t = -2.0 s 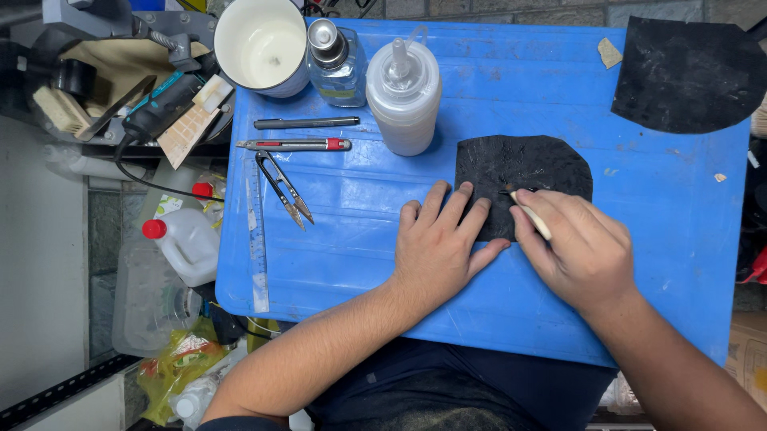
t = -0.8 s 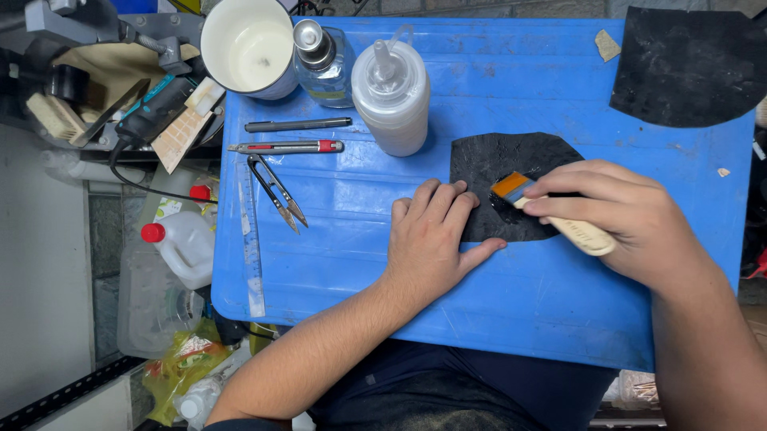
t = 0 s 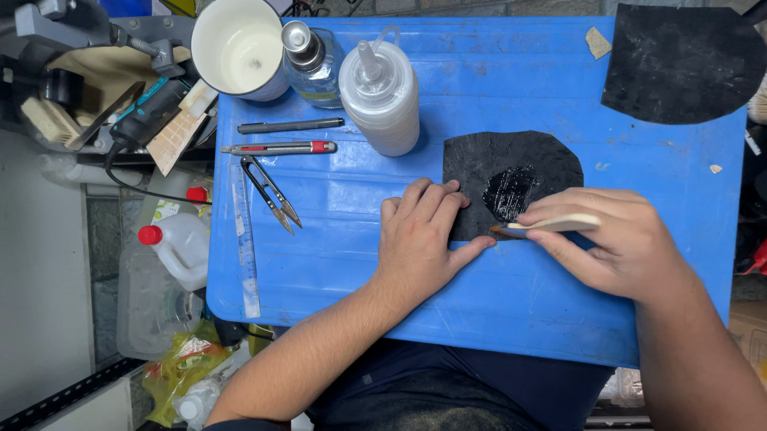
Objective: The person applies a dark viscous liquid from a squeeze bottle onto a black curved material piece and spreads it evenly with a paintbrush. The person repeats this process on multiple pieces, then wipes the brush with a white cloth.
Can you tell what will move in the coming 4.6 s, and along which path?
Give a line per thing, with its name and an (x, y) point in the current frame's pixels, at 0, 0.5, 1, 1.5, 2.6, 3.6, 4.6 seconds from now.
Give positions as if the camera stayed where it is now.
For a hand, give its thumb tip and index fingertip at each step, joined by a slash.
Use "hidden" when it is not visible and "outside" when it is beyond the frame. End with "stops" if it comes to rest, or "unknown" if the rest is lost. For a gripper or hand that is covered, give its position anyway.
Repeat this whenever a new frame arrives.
wooden paintbrush with orange bristles: (545, 224) (522, 213) (534, 214) (548, 208) (510, 201) (651, 134) (619, 150)
left hand: (490, 246)/(463, 203) (489, 247)/(455, 184) (484, 244)/(451, 182) (486, 246)/(452, 185) (489, 245)/(456, 190) (463, 208)/(459, 199) (469, 206)/(459, 182)
right hand: (530, 233)/(530, 222) (512, 226)/(510, 214) (529, 228)/(524, 219) (544, 221)/(537, 207) (522, 204)/(504, 194) (647, 128)/(632, 137) (614, 140)/(602, 146)

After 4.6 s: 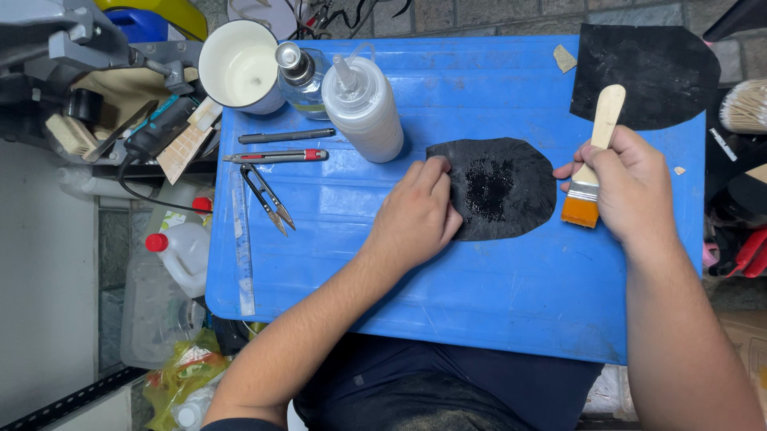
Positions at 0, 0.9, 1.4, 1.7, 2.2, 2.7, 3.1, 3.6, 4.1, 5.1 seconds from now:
wooden paintbrush with orange bristles: (594, 157) (588, 154) (524, 180) (534, 184) (580, 172) (528, 186) (529, 186) (574, 164) (587, 164) (620, 179)
translucent white squeeze bottle: (364, 111) (364, 111) (364, 111) (364, 111) (364, 111) (364, 111) (364, 111) (364, 111) (364, 111) (582, 130)
left hand: (453, 207)/(444, 184) (360, 229)/(351, 235) (436, 234)/(428, 201) (445, 253)/(429, 207) (443, 245)/(426, 208) (432, 241)/(404, 228) (425, 240)/(399, 229) (394, 226)/(400, 216) (336, 175)/(338, 134) (481, 193)/(468, 152)
right hand: (590, 148)/(579, 153) (574, 155)/(572, 149) (501, 179)/(514, 171) (506, 180)/(525, 173) (549, 175)/(569, 169) (501, 181)/(514, 176) (496, 178)/(511, 175) (550, 156)/(568, 143) (596, 145)/(582, 157) (667, 141)/(588, 131)

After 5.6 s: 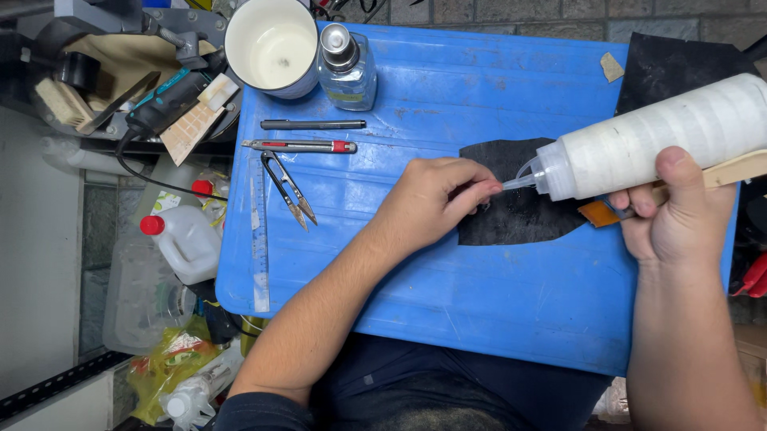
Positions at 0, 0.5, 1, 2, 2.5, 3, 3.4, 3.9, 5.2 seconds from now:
wooden paintbrush with orange bristles: (671, 189) (673, 189) (673, 194) (672, 188) (672, 189) (656, 194) (626, 194) (608, 166) (562, 184)
translucent white squeeze bottle: (653, 140) (630, 147) (624, 156) (628, 147) (635, 146) (638, 141) (590, 120) (434, 59) (440, 52)
left hand: (497, 191)/(492, 187) (479, 187)/(481, 169) (471, 191)/(461, 178) (475, 199)/(474, 191) (487, 199)/(486, 189) (524, 204)/(508, 130) (561, 155)/(530, 73) (465, 41)/outside (468, 230)/(437, 187)
right hand: (664, 157)/(652, 155) (633, 156)/(647, 137) (619, 167)/(637, 150) (626, 153)/(637, 146) (642, 151)/(643, 146) (683, 143)/(643, 146) (665, 148)/(617, 141) (644, 151)/(608, 150) (538, 183)/(547, 173)

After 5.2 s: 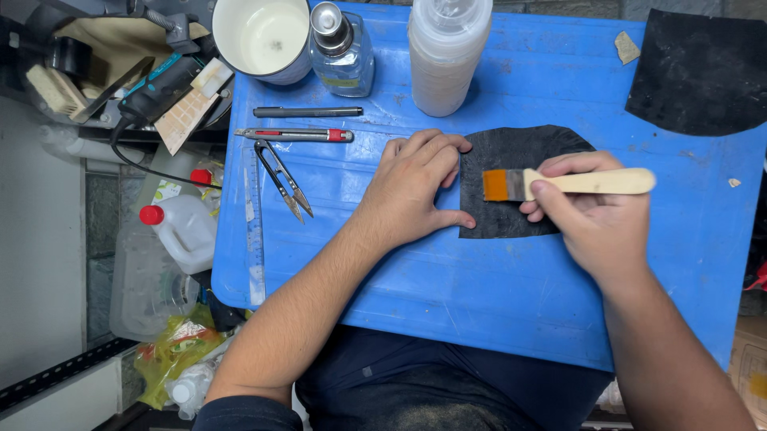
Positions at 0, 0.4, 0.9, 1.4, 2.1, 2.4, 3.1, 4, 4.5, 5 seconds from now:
wooden paintbrush with orange bristles: (568, 183) (619, 160) (727, 141) outside (734, 139) (678, 158) (608, 204) (628, 180) (617, 186) (654, 176)
black curved leather piece: (526, 182) (526, 182) (526, 182) (557, 238) (554, 265) (529, 233) (502, 215) (510, 191) (516, 181) (511, 169)
left hand: (471, 229)/(440, 186) (472, 228)/(443, 184) (467, 227)/(451, 178) (512, 243)/(479, 223) (584, 272)/(570, 183) (552, 221)/(526, 185) (517, 168)/(512, 159) (504, 154)/(492, 120) (536, 187)/(522, 97) (486, 209)/(516, 187)
right hand: (544, 182)/(553, 172) (593, 161)/(608, 157) (700, 124)/(702, 130) outside/(755, 145) (697, 137)/(681, 137) (645, 150)/(613, 157) (550, 210)/(555, 197) (565, 180)/(565, 173) (567, 171)/(564, 151) (607, 156)/(604, 123)

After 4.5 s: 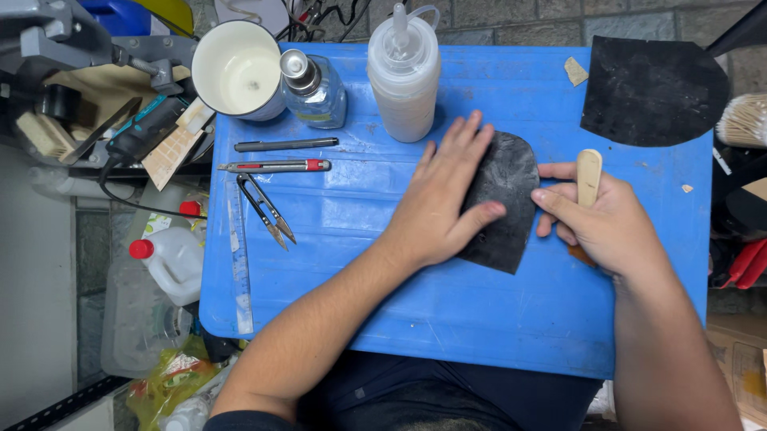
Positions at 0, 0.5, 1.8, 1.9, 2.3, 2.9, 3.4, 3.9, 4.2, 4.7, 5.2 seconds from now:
wooden paintbrush with orange bristles: (586, 204) (618, 194) (610, 203) (623, 197) (628, 174) (599, 196) (575, 203) (572, 202) (572, 203) (620, 189) (672, 179)
left hand: (507, 209)/(487, 126) (463, 231)/(490, 209) (471, 227)/(486, 206) (445, 208)/(459, 181) (457, 203)/(473, 165) (462, 210)/(473, 176) (467, 214)/(472, 166) (502, 199)/(492, 142) (520, 214)/(523, 148) (544, 207)/(529, 132) (543, 215)/(518, 133)
right hand: (538, 191)/(536, 172) (572, 176)/(568, 144) (574, 184)/(557, 166) (609, 162)/(572, 160) (680, 153)/(599, 168) (635, 149)/(595, 196) (601, 153)/(567, 200) (595, 149)/(566, 199) (592, 152)/(564, 201) (658, 144)/(619, 190) (715, 154)/(666, 184)

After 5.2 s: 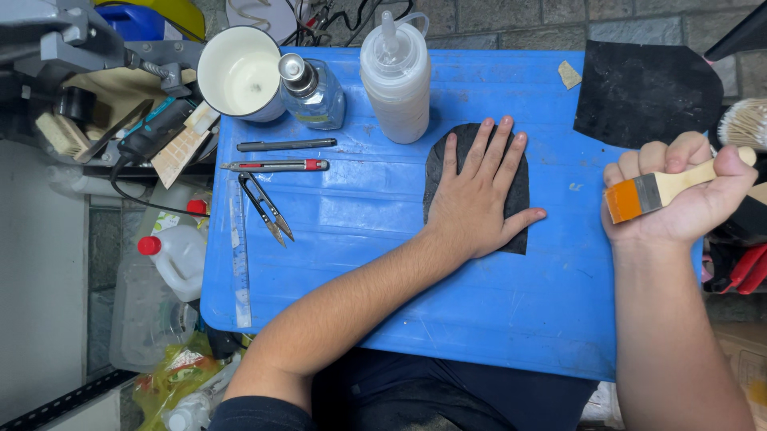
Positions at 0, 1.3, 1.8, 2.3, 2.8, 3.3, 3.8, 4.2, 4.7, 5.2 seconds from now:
wooden paintbrush with orange bristles: (677, 182) (655, 170) (659, 168) (592, 176) (454, 219) (450, 208) (450, 203) (480, 189) (448, 186) (422, 183)
left hand: (544, 216)/(520, 133) (559, 211)/(534, 126) (566, 186)/(559, 101) (492, 199)/(496, 165) (426, 220)/(425, 207) (432, 203)/(432, 180) (421, 202)/(418, 177) (350, 256)/(348, 223) (90, 320)/(97, 305) (241, 278)/(247, 273)
right hand: (722, 158)/(671, 187) (696, 139)/(651, 171) (706, 139)/(655, 171) (623, 161)/(604, 177) (512, 224)/(503, 199) (484, 242)/(475, 215) (487, 239)/(479, 214) (507, 220)/(498, 198) (487, 194)/(483, 182) (433, 207)/(431, 196)

